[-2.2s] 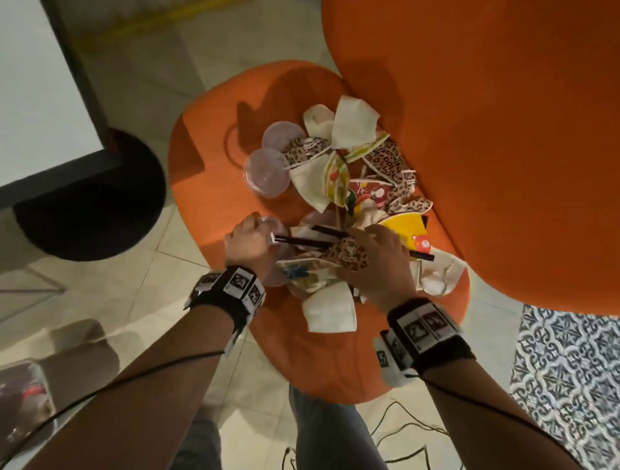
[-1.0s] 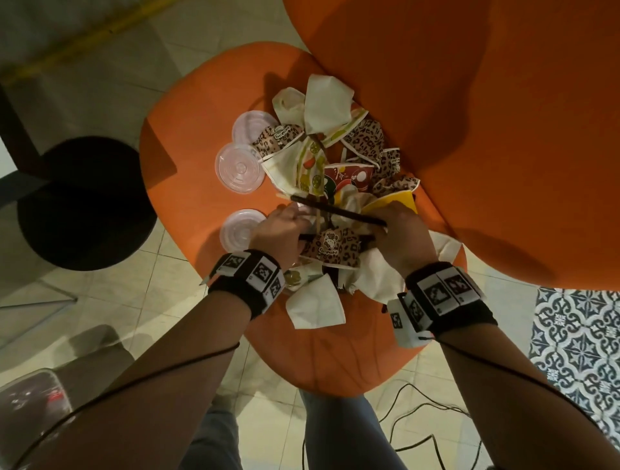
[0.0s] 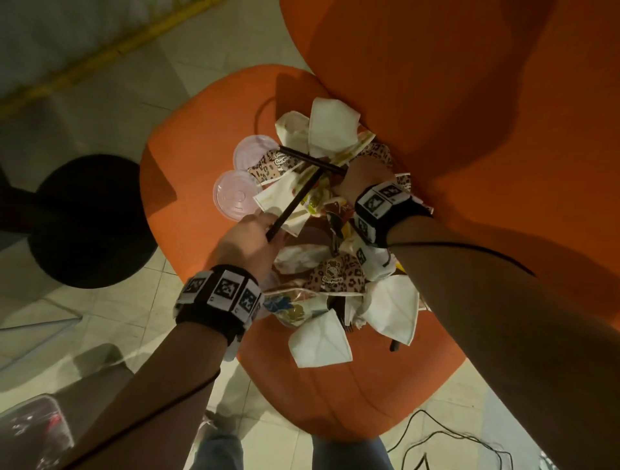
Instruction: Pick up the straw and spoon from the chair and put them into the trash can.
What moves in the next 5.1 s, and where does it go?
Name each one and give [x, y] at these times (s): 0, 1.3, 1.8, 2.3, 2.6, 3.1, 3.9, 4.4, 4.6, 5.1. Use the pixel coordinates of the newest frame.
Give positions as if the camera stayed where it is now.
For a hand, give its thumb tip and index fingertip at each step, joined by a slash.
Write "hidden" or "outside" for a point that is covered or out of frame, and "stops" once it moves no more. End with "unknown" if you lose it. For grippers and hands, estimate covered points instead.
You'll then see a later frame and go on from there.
black straw: [315, 162] [338, 162] [333, 162] [342, 127] [398, 93] [480, 123] [486, 133] [426, 242] [418, 252] [403, 250]
black straw: [294, 204] [305, 171] [247, 170] [277, 161] [322, 191] [349, 213] [369, 216] [362, 218] [360, 216] [361, 211]
black straw: [395, 345] [395, 345] [395, 345] [395, 345] [395, 345] [395, 345] [395, 345] [395, 345] [410, 328] [404, 328]
white plastic fork: hidden hidden hidden [356, 200] [380, 144] [432, 192] [451, 259] [446, 262] hidden hidden
crushed leopard-print paper cup: [337, 275] [337, 275] [337, 275] [337, 275] [337, 275] [349, 260] [336, 223] stops
crushed fruit-print paper cup: [314, 192] [312, 188] [269, 186] [323, 204] [323, 204] [323, 204] hidden hidden hidden hidden
flattened white paper cup: [279, 199] hidden [268, 225] [262, 219] stops
left hand: [284, 228]/[284, 220] [285, 201]/[287, 207] [242, 219]/[251, 213] [264, 208]/[275, 202] [320, 231]/[314, 234] [359, 255]/[330, 247] [357, 255]/[337, 244] [361, 275]/[334, 247] [354, 265]/[331, 246] [356, 256]/[338, 244]
right hand: [331, 183]/[346, 189] [357, 185]/[372, 188] [354, 188]/[368, 181] [340, 171]/[351, 177] [372, 138]/[392, 153] [439, 159]/[454, 181] [451, 190]/[460, 195] [430, 283]/[427, 298] [417, 293]/[416, 302] [405, 289]/[428, 281]

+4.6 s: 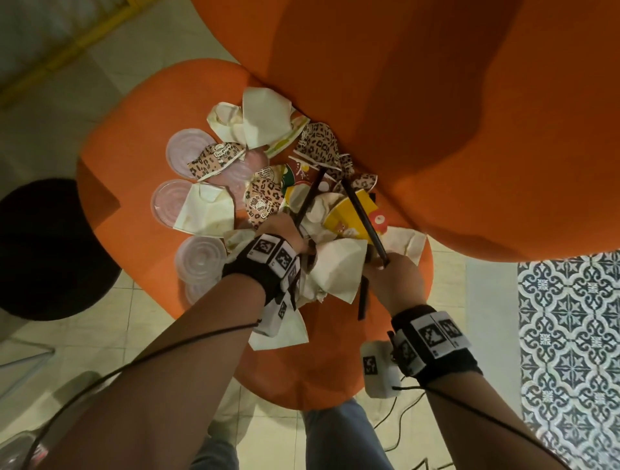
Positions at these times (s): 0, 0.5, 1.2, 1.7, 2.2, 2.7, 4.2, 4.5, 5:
black straw: [365, 221] [351, 221] [347, 204] [346, 197] [308, 211] [330, 190] [338, 138] [402, 131] [412, 167]
black straw: [310, 197] [309, 191] [245, 156] [292, 191] [212, 104] [147, 195] [230, 171] [347, 197] [366, 217]
black straw: [364, 291] [359, 292] [371, 286] [341, 287] [321, 295] [315, 276] [339, 241] [401, 238] [405, 265]
white plastic spoon: hidden hidden hidden hidden hidden hidden [318, 153] [387, 134] [395, 161]
black plastic spoon: hidden hidden hidden hidden [345, 198] [345, 198] [345, 198] [345, 198] [379, 192]
flattened white paper cup: [339, 268] [339, 268] [339, 268] [323, 239] [264, 161] [259, 163] stops
left hand: [306, 243]/[283, 228] [307, 234]/[289, 225] [263, 204]/[258, 210] [314, 233]/[285, 234] [238, 151]/[233, 170] [190, 230]/[188, 245] [267, 209]/[262, 217] [332, 222]/[325, 222] [337, 215]/[345, 201]
right hand: [366, 257]/[369, 266] [356, 256]/[376, 245] [344, 233]/[353, 252] [337, 248]/[344, 245] [316, 248]/[322, 248] [318, 231]/[320, 247] [322, 190]/[330, 207] [385, 172]/[393, 197] [394, 201]/[394, 209]

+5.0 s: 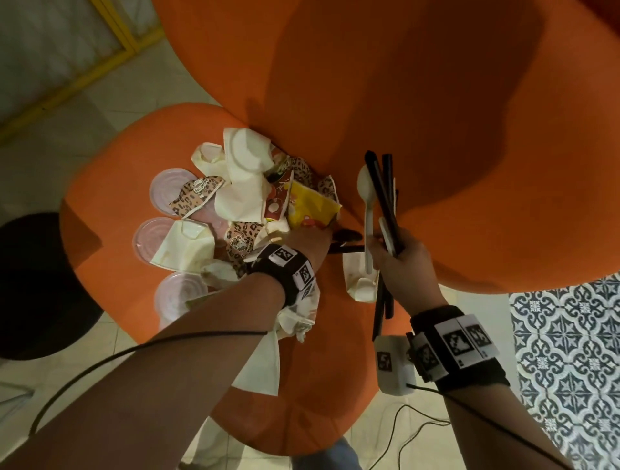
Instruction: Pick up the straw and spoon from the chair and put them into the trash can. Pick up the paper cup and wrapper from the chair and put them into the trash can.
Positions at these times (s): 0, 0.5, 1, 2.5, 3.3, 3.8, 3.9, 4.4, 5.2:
black straw: [384, 204] [378, 179] [146, 246] outside hidden hidden hidden hidden hidden
black straw: [347, 249] [325, 164] [29, 311] outside hidden hidden hidden hidden hidden
black straw: [380, 302] [338, 294] [159, 391] outside hidden hidden hidden hidden hidden
white plastic spoon: [367, 199] [346, 176] [129, 281] hidden hidden hidden hidden hidden hidden
black plastic spoon: [345, 235] [284, 182] outside hidden hidden hidden hidden hidden hidden
crushed blue-patterned paper cup: [302, 310] [302, 310] [302, 310] [302, 310] [302, 310] [302, 310] [302, 310] [299, 295] [358, 280]
crumpled white paper cup: [360, 277] [360, 277] [360, 277] [360, 277] [360, 277] [360, 277] [360, 277] [360, 277] [367, 266]
left hand: [318, 248]/[326, 233] [299, 202]/[292, 199] [105, 321]/[111, 353] outside outside [139, 335]/[147, 331] [191, 320]/[188, 307] [247, 321]/[233, 281] [287, 369]/[270, 347]
right hand: [368, 236]/[369, 245] [338, 219]/[341, 240] [137, 310]/[153, 328] outside outside [166, 293]/[163, 291] [215, 273]/[220, 269] [272, 323]/[291, 277] [346, 273]/[368, 269]

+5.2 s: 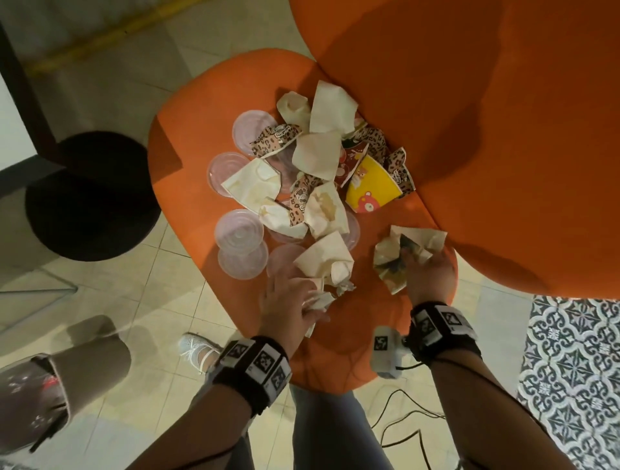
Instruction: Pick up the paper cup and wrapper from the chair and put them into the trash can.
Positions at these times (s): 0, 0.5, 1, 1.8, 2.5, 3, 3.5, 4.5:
flattened white paper cup: [316, 302] [297, 311] outside outside outside hidden hidden hidden
crushed blue-patterned paper cup: [393, 262] [351, 251] [87, 346] outside hidden hidden hidden hidden
crumpled white paper cup: [422, 243] [366, 233] [70, 330] outside hidden hidden hidden hidden
crushed leopard-print paper cup: [302, 196] [302, 196] [302, 196] [302, 196] [302, 196] [302, 196] [292, 198] [293, 219]
crushed white paper cups: [325, 258] [325, 258] [325, 258] [325, 258] [325, 258] [322, 258] [335, 256] [334, 225]
left hand: [330, 315]/[317, 292] [319, 332]/[297, 282] [43, 413]/[38, 416] outside [215, 271]/[221, 268] [304, 232]/[299, 194] [270, 245]/[276, 209] [289, 241]/[282, 230]
right hand: [403, 243]/[420, 247] [348, 245]/[365, 224] [63, 346]/[70, 329] outside [288, 258]/[289, 247] [316, 266]/[349, 244] [333, 267]/[358, 249] [333, 231]/[351, 217]

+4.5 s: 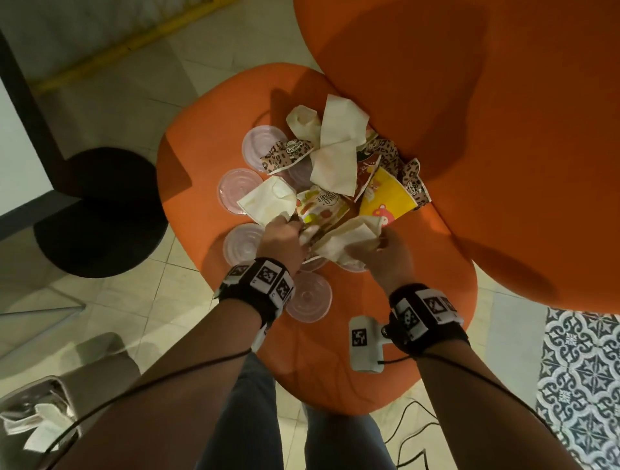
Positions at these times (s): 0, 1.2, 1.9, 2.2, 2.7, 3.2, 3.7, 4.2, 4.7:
yellow paper cup: [387, 198] hidden hidden hidden [373, 195] [383, 195] [389, 188] [381, 189] [44, 362]
crushed leopard-print paper cup: [306, 235] outside hidden hidden hidden hidden hidden hidden hidden
crushed fruit-print paper cup: [322, 207] [322, 207] [322, 207] [322, 207] [322, 207] [322, 207] [336, 218] [327, 220] [85, 359]
flattened white paper cup: [268, 200] [268, 200] [268, 200] [268, 200] [277, 198] [280, 191] [327, 209] [326, 215] [94, 358]
crushed white paper cups: [348, 239] outside [3, 433] stops
left hand: [303, 258]/[295, 246] outside outside/[8, 440] [67, 351]/[77, 341] [282, 218]/[262, 194] [277, 203]/[270, 190] [341, 214]/[318, 197] [335, 223]/[319, 208] [90, 367]/[100, 360]
right hand: [348, 247]/[365, 232] outside [1, 434]/[12, 422] [63, 338]/[46, 338] [364, 199]/[382, 187] [377, 207]/[400, 188] [385, 193]/[399, 183] [381, 201]/[386, 207] [95, 340]/[126, 338]

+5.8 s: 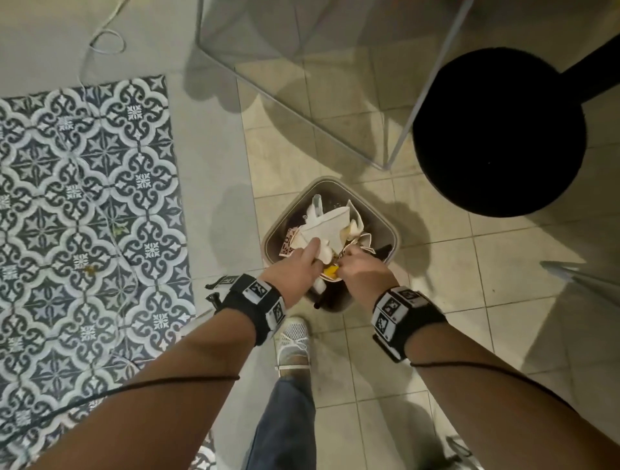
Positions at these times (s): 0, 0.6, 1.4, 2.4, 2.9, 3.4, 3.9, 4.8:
flattened leopard-print paper cup: outside outside outside outside outside outside [539, 385] hidden
crushed leopard-print paper cup: outside outside outside outside outside outside outside [340, 267]
small crumpled white paper cup: outside outside outside outside outside outside [516, 398] hidden
left hand: [294, 275]/[315, 257] [326, 286]/[338, 263] outside outside outside outside [609, 401]/[546, 367] [302, 267]/[320, 236]
right hand: [347, 270]/[344, 277] [387, 288]/[372, 249] outside outside outside outside outside [358, 253]/[356, 229]

